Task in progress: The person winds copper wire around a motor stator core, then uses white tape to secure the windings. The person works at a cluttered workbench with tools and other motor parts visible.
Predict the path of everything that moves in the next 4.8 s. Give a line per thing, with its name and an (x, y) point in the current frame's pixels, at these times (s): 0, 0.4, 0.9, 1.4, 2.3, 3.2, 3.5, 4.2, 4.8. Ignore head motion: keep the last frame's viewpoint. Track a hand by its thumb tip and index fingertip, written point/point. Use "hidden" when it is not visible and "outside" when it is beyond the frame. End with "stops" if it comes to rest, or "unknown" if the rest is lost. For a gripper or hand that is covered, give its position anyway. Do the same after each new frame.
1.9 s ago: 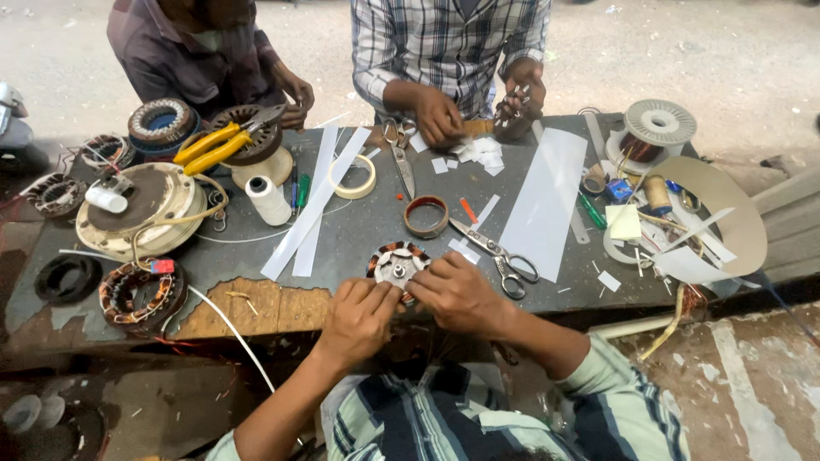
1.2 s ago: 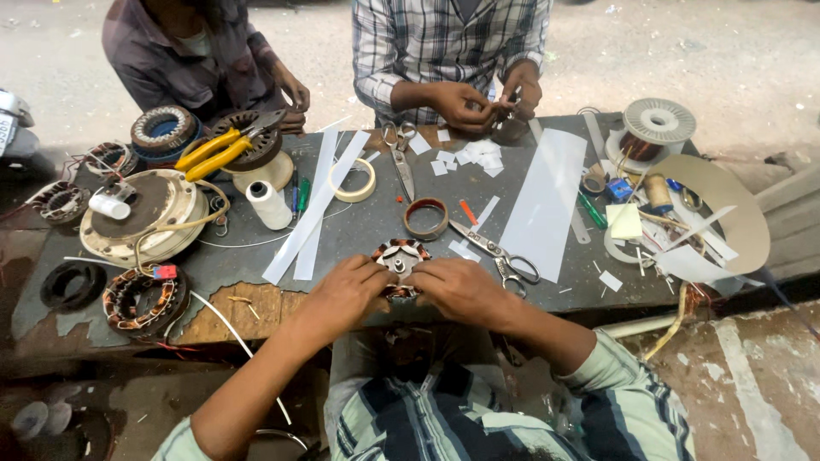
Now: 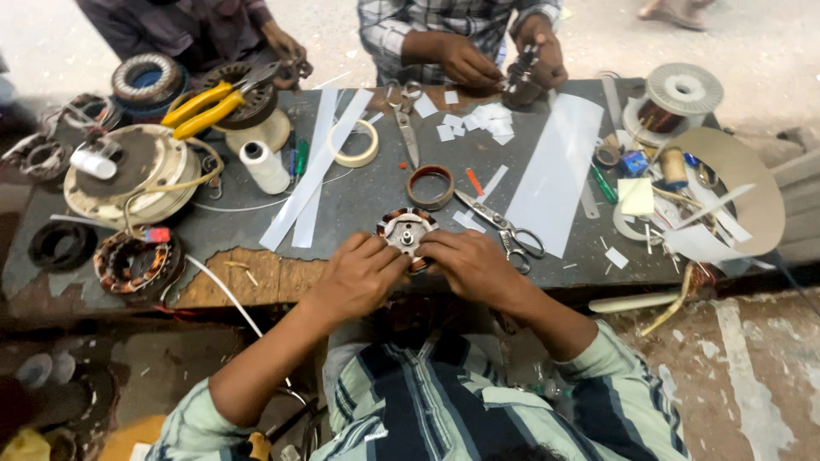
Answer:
copper-wound stator with metal shaft: (407, 238) (404, 250) (404, 248) (402, 252) (400, 285) (397, 263) (400, 259) (400, 269) (392, 266)
left hand: (405, 282)/(405, 263) (392, 291)/(400, 261) (398, 286)/(404, 265) (384, 285)/(394, 265) (396, 319)/(397, 285) (388, 303)/(392, 281) (388, 302)/(394, 266) (366, 283)/(382, 272) (381, 252)/(386, 236)
right hand: (431, 271)/(419, 251) (436, 275)/(416, 263) (430, 277)/(414, 258) (432, 273)/(414, 264) (422, 304)/(412, 275) (434, 277)/(418, 270) (436, 282)/(419, 272) (431, 288)/(417, 278) (421, 287)/(403, 279)

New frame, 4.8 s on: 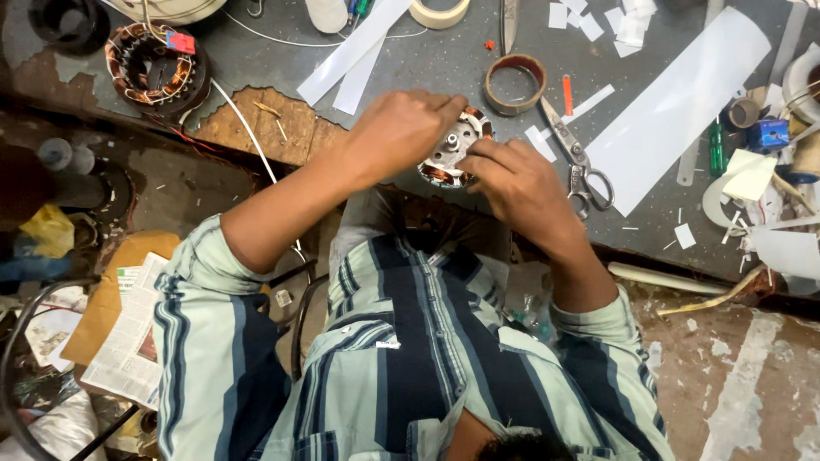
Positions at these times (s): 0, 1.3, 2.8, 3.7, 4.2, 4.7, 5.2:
copper-wound stator with metal shaft: (452, 145) (445, 147) (512, 213) (571, 200) (537, 200) (503, 181) (505, 187)
left hand: (443, 122)/(455, 102) (439, 121)/(445, 101) (455, 172)/(465, 134) (456, 254)/(448, 151) (467, 237)/(479, 164) (458, 255)/(468, 155) (435, 201)/(415, 130)
right hand: (479, 181)/(463, 165) (480, 177)/(463, 165) (427, 245)/(495, 147) (470, 244)/(515, 154) (463, 231)/(502, 155) (454, 227)/(478, 153) (480, 236)/(521, 168)

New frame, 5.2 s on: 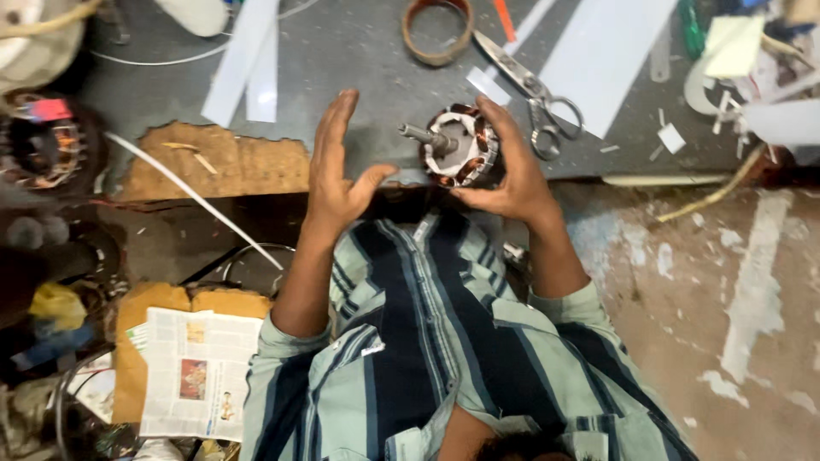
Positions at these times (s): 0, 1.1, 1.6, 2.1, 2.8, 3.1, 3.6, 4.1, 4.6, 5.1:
copper-wound stator with metal shaft: (459, 146) (671, 154) (768, 120) (787, 96) outside stops
long narrow white insulation strip: (238, 58) (238, 58) (238, 58) (238, 58) outside outside stops
long narrow white insulation strip: (264, 58) (264, 58) (264, 58) (264, 58) outside outside stops
left hand: (398, 170)/(350, 99) (382, 126)/(364, 89) (392, 129)/(377, 93) (370, 125)/(364, 116) (257, 93)/(231, 80) (306, 123)/(297, 128) (392, 239)/(381, 218) (397, 189)/(382, 165) (352, 166)/(354, 158) (388, 187)/(394, 182)
right hand: (459, 192)/(485, 105) (754, 128)/(757, 114) outside (513, 137)/(510, 138) (447, 140)/(449, 133) (450, 145)/(451, 137) (463, 143)/(455, 131) (408, 150)/(399, 140) (384, 218)/(380, 210) (402, 224)/(404, 215)

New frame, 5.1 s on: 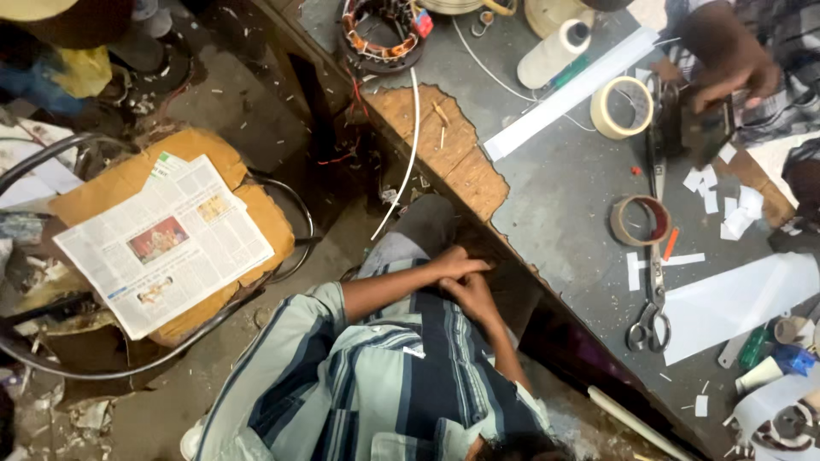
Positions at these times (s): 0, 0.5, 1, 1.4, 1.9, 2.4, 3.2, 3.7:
left hand: (510, 260)/(503, 259) (497, 262)/(482, 274) (437, 270)/(421, 265) (437, 260)/(420, 255) (446, 252)/(456, 222) (441, 251)/(444, 221) (441, 248)/(449, 216) (441, 244)/(441, 213)
right hand: (444, 281)/(446, 276) (442, 278)/(443, 278) (557, 246)/(556, 253) (537, 225)/(542, 231) (543, 220)/(549, 230) (552, 224)/(557, 232) (551, 228)/(552, 234) (554, 231)/(557, 243)

